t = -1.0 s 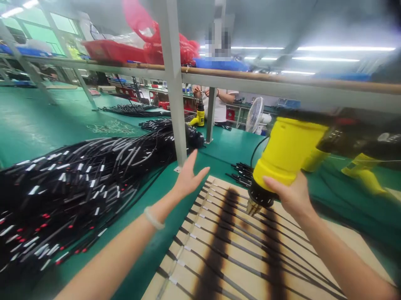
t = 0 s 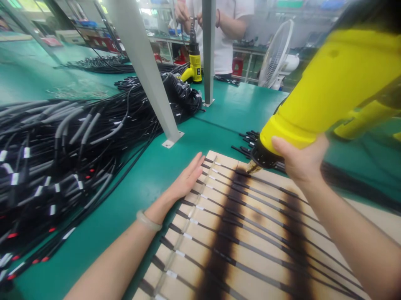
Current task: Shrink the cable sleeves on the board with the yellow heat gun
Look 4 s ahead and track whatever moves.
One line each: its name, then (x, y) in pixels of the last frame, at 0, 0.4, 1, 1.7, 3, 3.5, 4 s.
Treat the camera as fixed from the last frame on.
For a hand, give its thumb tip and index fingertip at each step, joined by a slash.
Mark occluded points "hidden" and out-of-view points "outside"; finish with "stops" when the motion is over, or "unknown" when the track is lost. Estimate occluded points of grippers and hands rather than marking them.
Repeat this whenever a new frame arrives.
yellow heat gun: (326, 90) (320, 91) (317, 91) (310, 89) (302, 92) (300, 93) (318, 111)
right hand: (272, 139)/(288, 120) (269, 141)/(287, 122) (265, 142)/(284, 122) (259, 143)/(281, 121) (250, 146)/(275, 121) (248, 147)/(274, 120) (263, 161)/(284, 139)

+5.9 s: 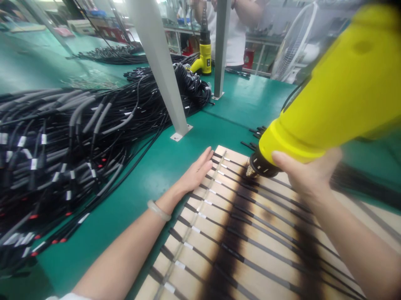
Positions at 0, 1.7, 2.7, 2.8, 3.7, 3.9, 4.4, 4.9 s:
yellow heat gun: hidden (347, 125) (329, 106) (329, 106) (323, 109) (323, 110) (344, 146) (366, 151)

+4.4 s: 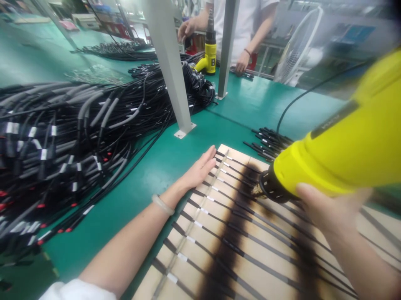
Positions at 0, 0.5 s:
yellow heat gun: (345, 146) (364, 151)
left hand: (215, 159)/(213, 146) (211, 166)/(206, 149)
right hand: (288, 178)/(306, 160) (293, 187)/(314, 167)

